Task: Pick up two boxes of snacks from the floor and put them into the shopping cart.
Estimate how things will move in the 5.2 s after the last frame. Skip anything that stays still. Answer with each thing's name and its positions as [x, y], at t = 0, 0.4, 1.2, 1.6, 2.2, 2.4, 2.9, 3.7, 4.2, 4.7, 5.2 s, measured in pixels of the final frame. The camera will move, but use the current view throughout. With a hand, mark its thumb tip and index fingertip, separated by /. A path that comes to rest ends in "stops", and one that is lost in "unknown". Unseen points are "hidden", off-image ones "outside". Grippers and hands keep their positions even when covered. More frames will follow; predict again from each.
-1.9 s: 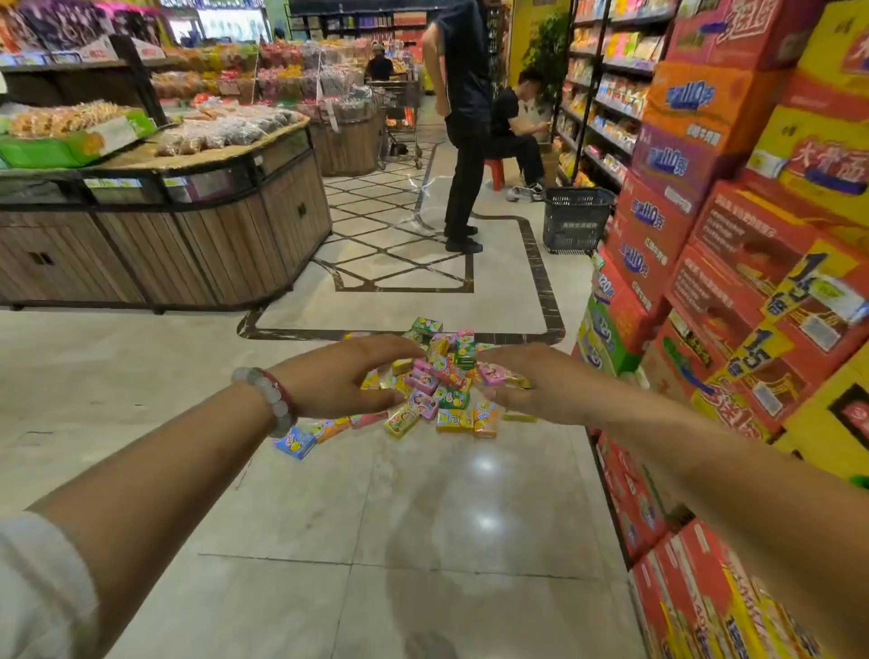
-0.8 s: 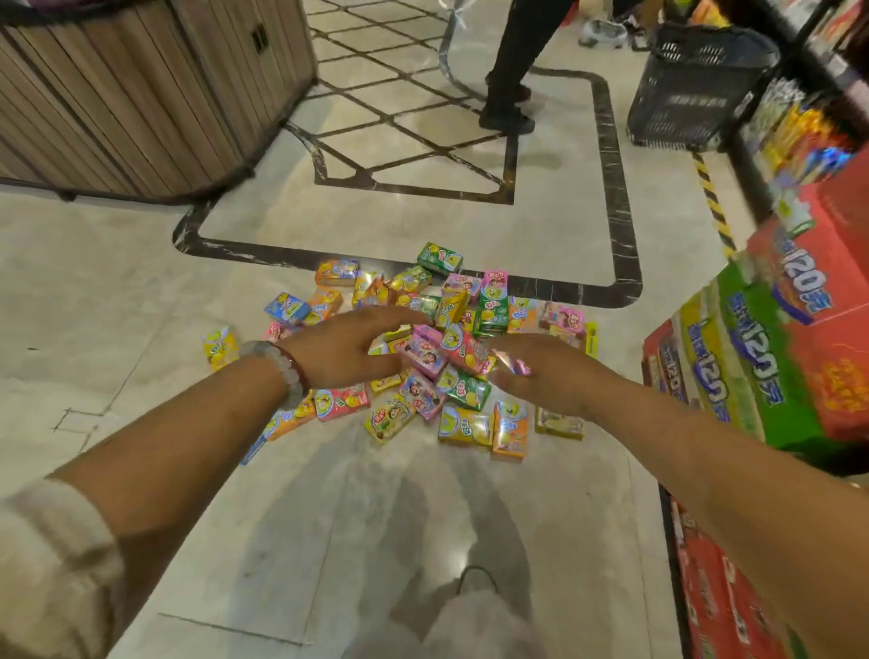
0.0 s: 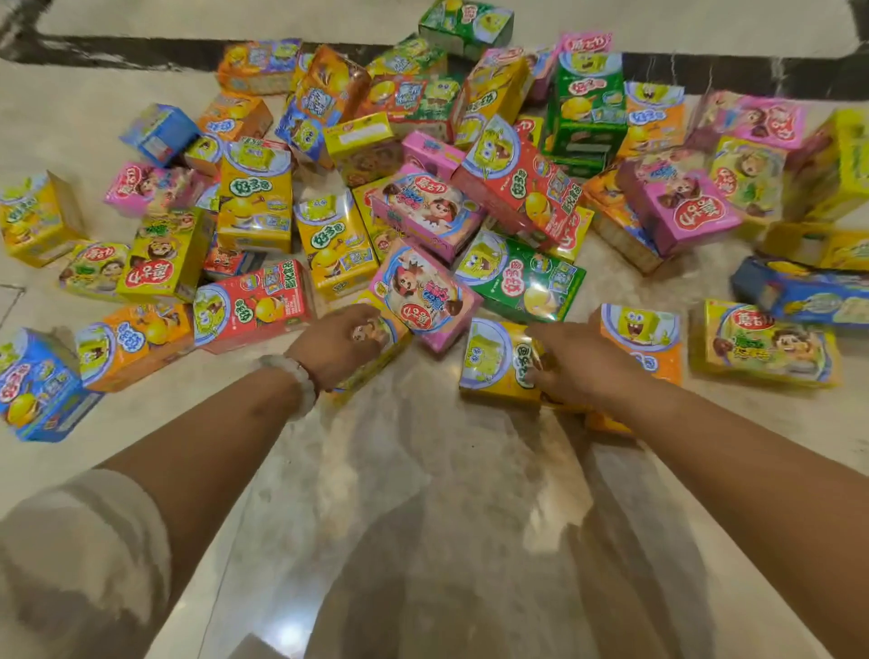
yellow-green chocolate mushroom snack box: [364, 345] [362, 339] [337, 333] outside hidden hidden hidden hidden hidden hidden hidden
yellow SpongeBob snack box: [516, 364] [509, 370] [500, 350] outside hidden hidden hidden hidden hidden hidden hidden
left hand: [380, 337]/[376, 308] [376, 346]/[350, 316] [358, 301]/[336, 285] unknown
right hand: [522, 370]/[522, 321] [500, 385]/[530, 334] [471, 314]/[525, 270] unknown

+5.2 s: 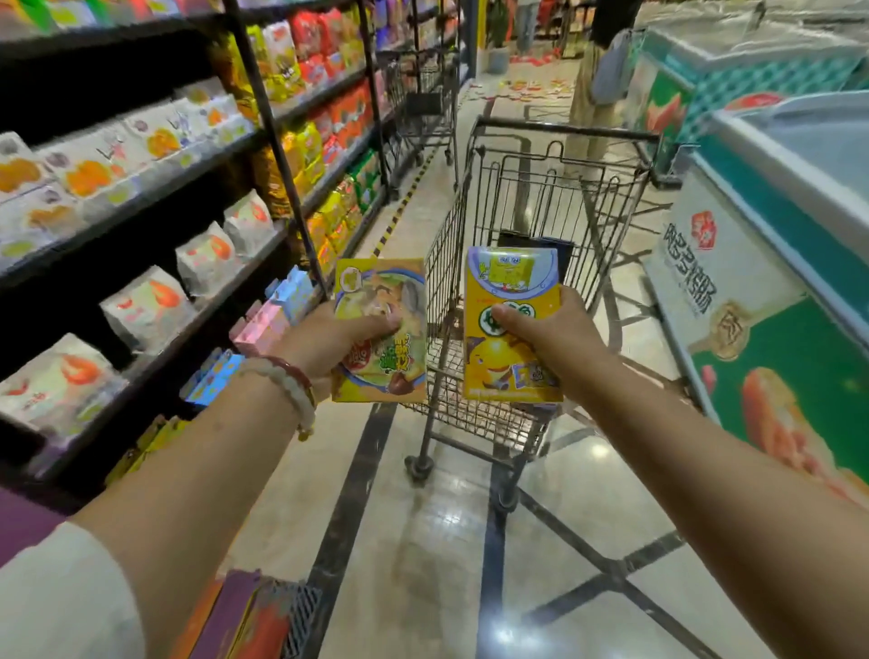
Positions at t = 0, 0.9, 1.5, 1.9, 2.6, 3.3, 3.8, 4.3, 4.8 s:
yellow-green chocolate mushroom snack box: [380, 330] [449, 300] [435, 358] [460, 364] [476, 366] [470, 361] [467, 351] [473, 344] [468, 330]
yellow SpongeBob snack box: [512, 323] [509, 329] [526, 374] [540, 381] [516, 380] [505, 363] [501, 347] [509, 348] [499, 338]
left hand: [399, 316]/[395, 302] [462, 278]/[461, 272] [456, 315]/[449, 319] [479, 319]/[467, 324] [495, 333]/[468, 338] [492, 339]/[486, 338] [496, 332]/[485, 335] [491, 338]/[488, 329] [483, 331]/[475, 317]
right hand: [489, 300]/[521, 283] [502, 297]/[522, 295] [505, 322]/[522, 331] [520, 333]/[536, 336] [514, 346]/[532, 344] [504, 344]/[511, 345] [500, 335]/[509, 334] [504, 342]/[513, 337] [502, 340]/[505, 324]

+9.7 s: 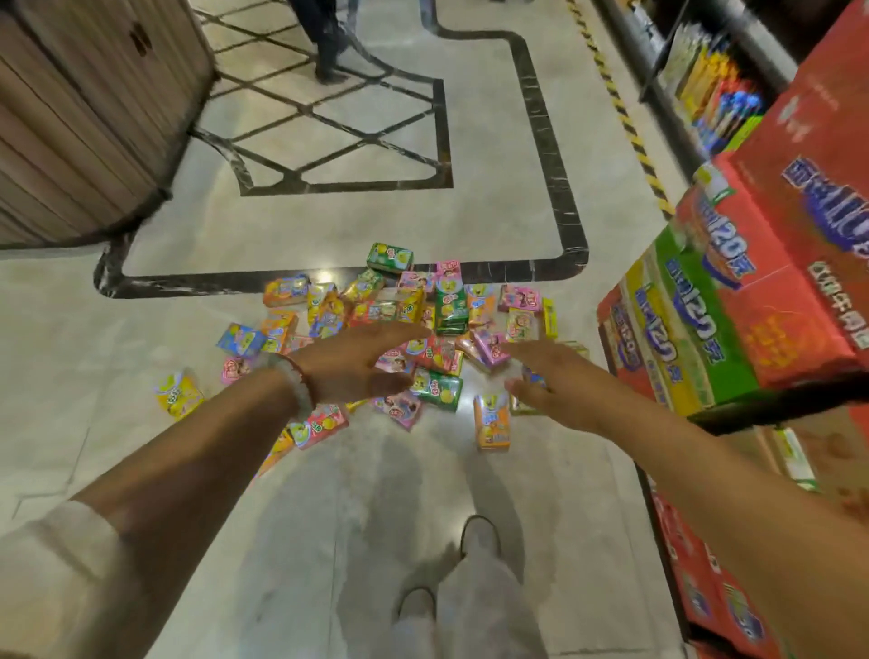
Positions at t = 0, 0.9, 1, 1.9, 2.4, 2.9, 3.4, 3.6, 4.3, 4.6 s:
pink chocolate mushroom snack box: [398, 408] [405, 409] [406, 408] [423, 366] [401, 192] hidden hidden hidden hidden hidden
orange SpongeBob snack box: [493, 421] [489, 419] [491, 420] [474, 369] [507, 218] hidden hidden hidden hidden hidden
left hand: [411, 372]/[432, 318] [409, 398]/[415, 379] [405, 410]/[413, 390] [427, 351]/[423, 343] [401, 165]/[415, 175] outside unknown
right hand: [505, 375]/[496, 333] [485, 405]/[494, 400] [484, 411]/[498, 403] [468, 358]/[473, 349] [495, 202]/[507, 196] unknown

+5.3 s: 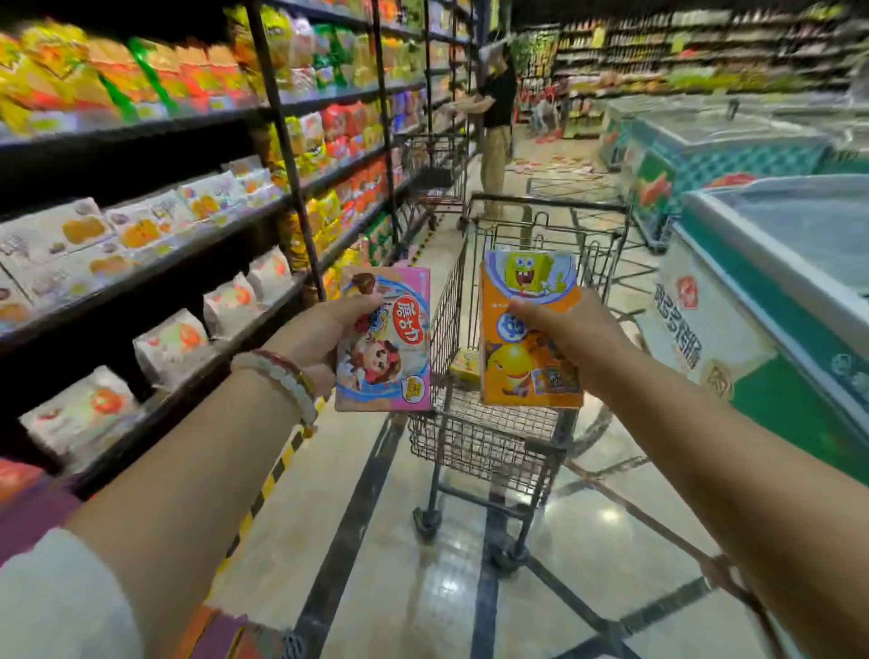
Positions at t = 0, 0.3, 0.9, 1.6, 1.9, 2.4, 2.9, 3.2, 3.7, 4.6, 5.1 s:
pink chocolate mushroom snack box: [384, 338] [404, 318] [459, 339] [465, 391] [463, 394] [451, 397] [451, 392] [452, 383] stops
orange SpongeBob snack box: [531, 327] [493, 316] [511, 334] [493, 396] [490, 394] [484, 394] [479, 394] [480, 393] [481, 393] [477, 369] [477, 369]
left hand: [385, 296]/[393, 311] [405, 292]/[416, 300] [466, 322]/[467, 328] [460, 374]/[453, 379] [461, 388]/[456, 376] [459, 415]/[453, 409] [461, 399]/[456, 402] [468, 385]/[460, 386] [472, 377]/[460, 375] [480, 355]/[475, 356] [478, 213]/[484, 202]
right hand: [506, 299]/[510, 292] [490, 311]/[494, 309] [501, 330]/[513, 339] [486, 384]/[506, 399] [482, 381]/[501, 399] [476, 385]/[494, 395] [477, 389]/[495, 391] [478, 388]/[496, 391] [479, 389]/[496, 392] [494, 356]/[502, 365] [495, 220]/[497, 216]

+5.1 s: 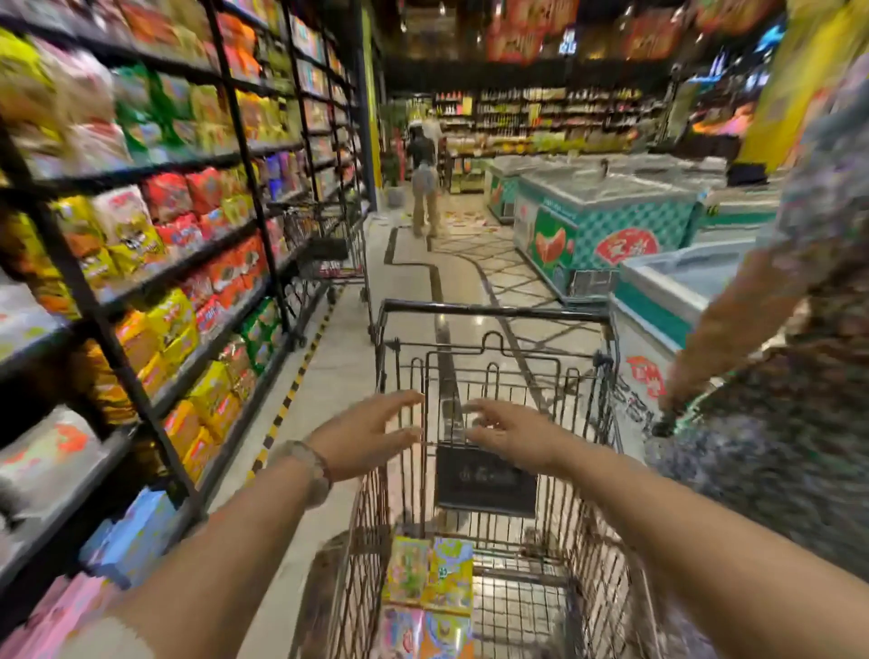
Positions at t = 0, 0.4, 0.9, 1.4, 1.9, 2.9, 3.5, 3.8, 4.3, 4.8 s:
left hand: [424, 419]/[429, 382] [311, 302]/[346, 217] unknown
right hand: [460, 425]/[456, 400] [401, 302]/[361, 226] unknown

